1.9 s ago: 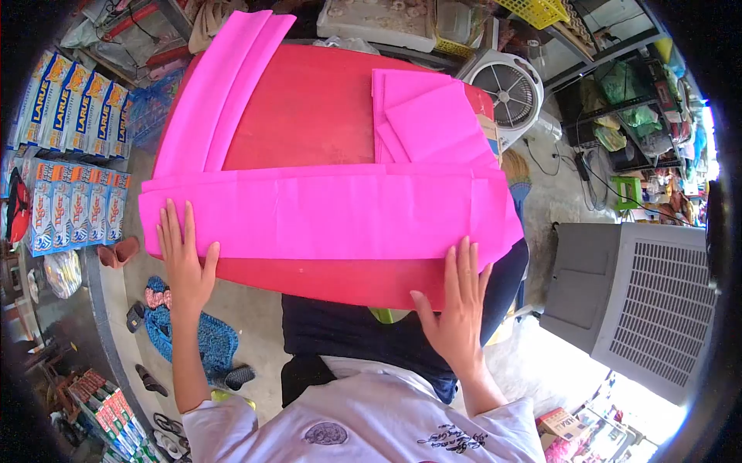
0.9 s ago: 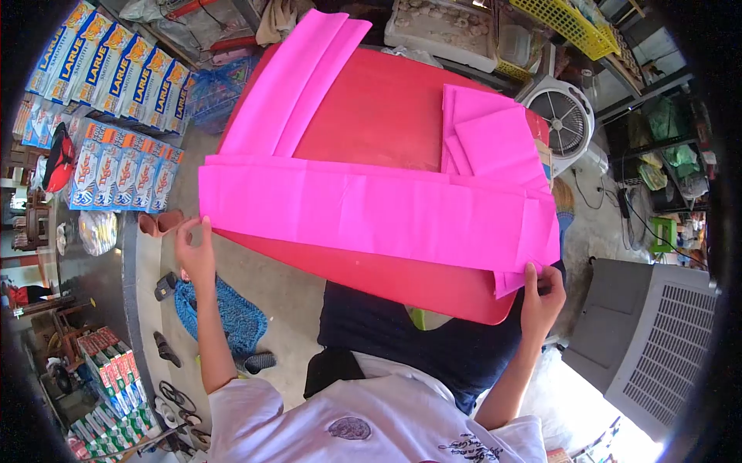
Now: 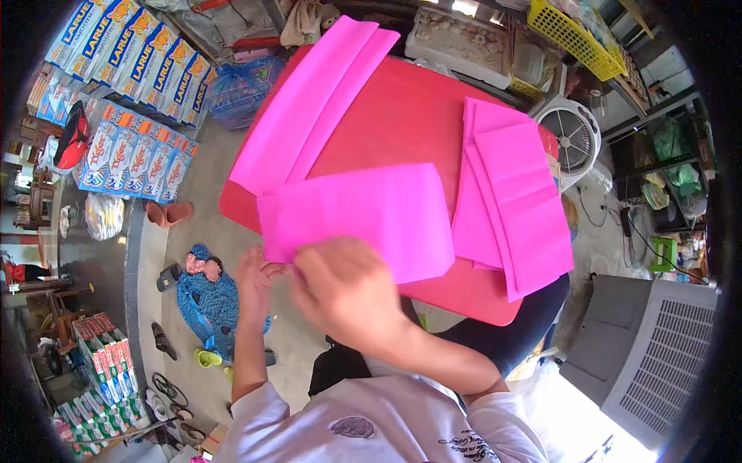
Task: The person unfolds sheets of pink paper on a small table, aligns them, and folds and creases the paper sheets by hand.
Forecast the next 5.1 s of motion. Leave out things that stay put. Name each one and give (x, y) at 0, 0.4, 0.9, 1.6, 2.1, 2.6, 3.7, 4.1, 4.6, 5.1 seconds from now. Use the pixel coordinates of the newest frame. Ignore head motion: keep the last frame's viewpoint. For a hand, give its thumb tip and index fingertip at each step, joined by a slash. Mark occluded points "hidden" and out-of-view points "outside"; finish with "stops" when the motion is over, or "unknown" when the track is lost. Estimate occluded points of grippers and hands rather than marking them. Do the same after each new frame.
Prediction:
large pink paper sheet: (357, 222) (346, 225) (341, 223) (348, 221) (356, 219) (389, 182) (388, 178) (376, 199) (381, 208) (374, 222)
folded pink paper sheet: (527, 206) (527, 206) (527, 206) (527, 206) (527, 206) (527, 206) (527, 206) (527, 206) (532, 208) (418, 204)
left hand: (252, 249)/(263, 249) (266, 252)/(270, 252) (258, 222)/(260, 231) (264, 200)/(256, 217) (255, 215)/(255, 227) (386, 119)/(379, 102) (349, 126)/(363, 127) (327, 150)/(345, 152) (333, 160)/(350, 160) (331, 164)/(350, 162)
right hand: (303, 274)/(310, 266) (316, 275)/(324, 241) (409, 240)/(422, 218) (427, 258)/(448, 234) (447, 250)/(457, 231) (464, 95)/(446, 80) (420, 177)/(414, 174) (508, 230)/(513, 223) (574, 235)/(575, 236) (479, 199)/(479, 192)

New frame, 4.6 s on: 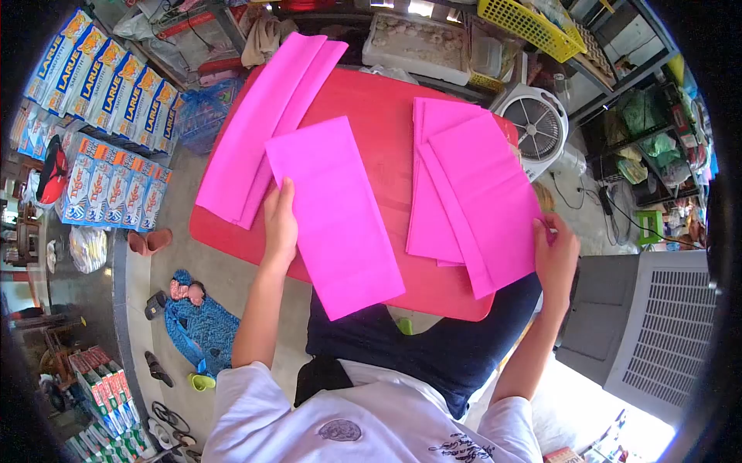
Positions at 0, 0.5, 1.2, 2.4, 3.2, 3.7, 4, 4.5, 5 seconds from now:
large pink paper sheet: (336, 218) (330, 232) (329, 219) (337, 216) (354, 244) (354, 244) (346, 224) (335, 199) (335, 201)
folded pink paper sheet: (492, 199) (366, 209) (335, 215) (339, 214) (354, 243) (353, 243) (344, 223) (334, 198) (334, 202)
left hand: (284, 176)/(303, 174) (282, 180)/(303, 176) (294, 183)/(302, 175) (289, 165)/(298, 155) (322, 171)/(331, 165) (324, 164)/(332, 157) (295, 141)/(306, 146) (281, 132)/(288, 135) (282, 132)/(289, 144)
right hand: (540, 220)/(542, 221) (421, 197)/(422, 190) (384, 248)/(387, 238) (374, 246)/(380, 243) (395, 173)/(400, 164) (392, 170)/(402, 159) (367, 190)/(394, 155) (319, 266)/(321, 225) (364, 280)/(378, 245)

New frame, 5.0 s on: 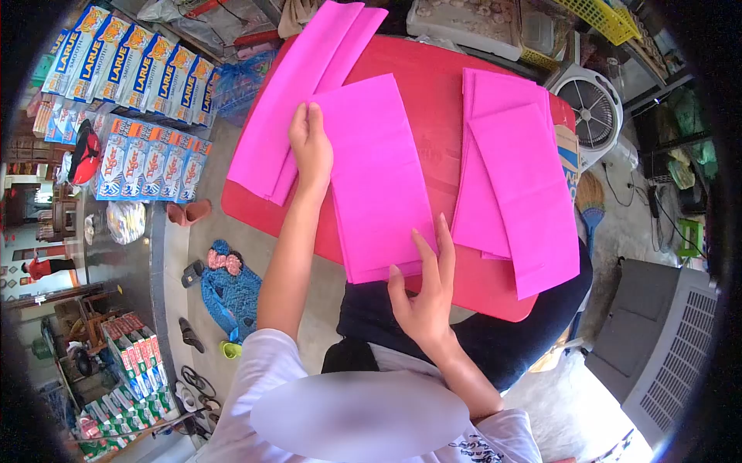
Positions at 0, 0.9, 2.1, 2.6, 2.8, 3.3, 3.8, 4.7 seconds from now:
large pink paper sheet: (373, 179) (372, 188) (370, 183) (382, 190) (379, 192) (379, 196) (379, 197) (365, 197)
folded pink paper sheet: (373, 179) (373, 182) (370, 183) (380, 189) (377, 191) (380, 193) (379, 194) (380, 169)
left hand: (315, 103)/(325, 115) (317, 99)/(330, 106) (314, 104)/(326, 104) (340, 106)/(352, 111) (340, 108)/(352, 109) (343, 106)/(356, 110) (338, 108)/(353, 110) (340, 113)/(359, 114)
right hand: (400, 268)/(418, 231) (406, 273)/(410, 245) (391, 199)/(431, 150) (409, 156)/(409, 160) (411, 159)/(412, 162) (411, 160)/(417, 168) (407, 158)/(414, 165) (348, 188)/(403, 142)

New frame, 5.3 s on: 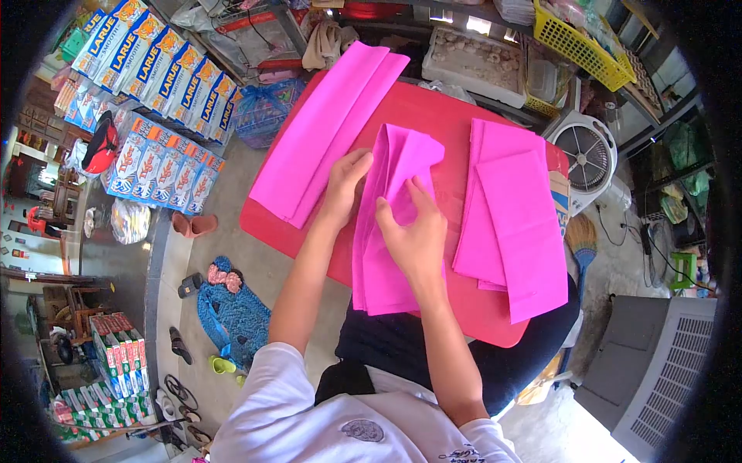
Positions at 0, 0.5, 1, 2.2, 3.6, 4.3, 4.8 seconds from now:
large pink paper sheet: (373, 237) (395, 222) (392, 225) (391, 229) (392, 190) (394, 184) (396, 198)
folded pink paper sheet: (403, 203) (490, 209) (521, 199) (526, 207) stops
left hand: (368, 156)/(381, 158) (369, 153)/(369, 144) (380, 318)/(406, 274) (349, 312)/(354, 284) (374, 122)/(358, 119) (387, 184)/(363, 194) (386, 265)/(397, 269)
right hand: (381, 202)/(411, 183) (552, 191)/(540, 192) (543, 213)/(553, 195) (447, 304)/(448, 297) (390, 285)/(400, 253) (385, 312)/(397, 274) (380, 337)/(420, 273)

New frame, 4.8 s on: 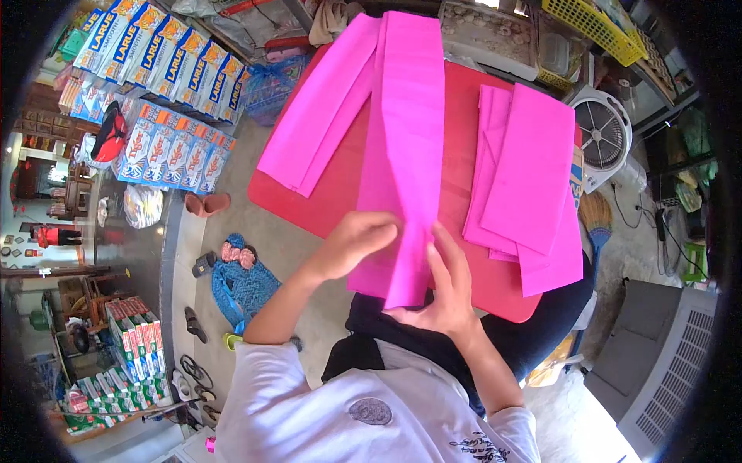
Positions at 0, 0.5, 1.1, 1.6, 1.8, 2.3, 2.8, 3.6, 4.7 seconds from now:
large pink paper sheet: (403, 162) (422, 182) (437, 184) (441, 185) (441, 188) (439, 190) (433, 192) (420, 176) (421, 187)
left hand: (392, 229)/(405, 235) (415, 305)/(422, 273) (416, 301)/(413, 287) (417, 300)/(413, 288) (419, 299)/(415, 293) (365, 267)/(361, 267) (309, 258)/(312, 257) (286, 279)/(289, 277) (314, 275)/(322, 267)
right hand: (387, 305)/(427, 237) (478, 278)/(488, 260) (496, 298)/(512, 271) (513, 291)/(525, 275) (522, 292)/(533, 276) (514, 315)/(507, 275) (529, 314)/(522, 289) (544, 265)/(541, 270) (547, 279)/(543, 264)

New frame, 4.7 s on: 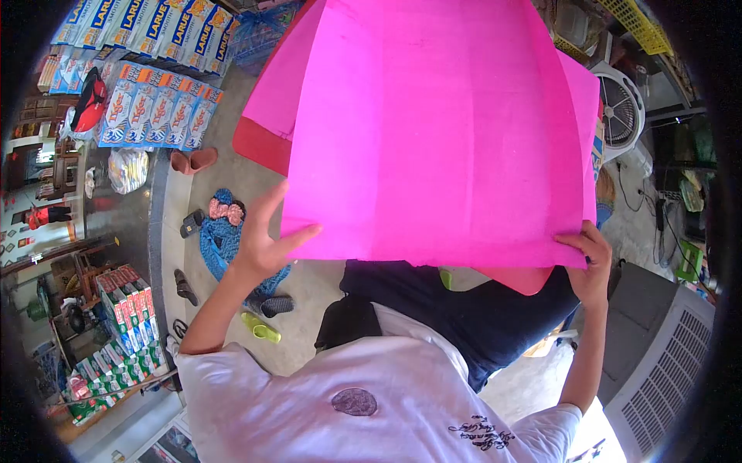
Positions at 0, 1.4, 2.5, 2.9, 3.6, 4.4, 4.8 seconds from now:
large pink paper sheet: (431, 137) (420, 122) (413, 119) (411, 116) (409, 120) (406, 126) (402, 127)
left hand: (306, 234)/(315, 225) (322, 223)/(317, 218) (311, 217)/(308, 209) (308, 219)/(306, 204) (299, 210)/(309, 203) (295, 208)/(300, 201) (283, 209)/(295, 208)
right hand: (562, 253)/(561, 236) (535, 239)/(547, 234) (509, 254)/(517, 250) (445, 252)/(442, 234) (478, 252)/(485, 227) (409, 270)/(430, 214) (423, 265)/(448, 216)

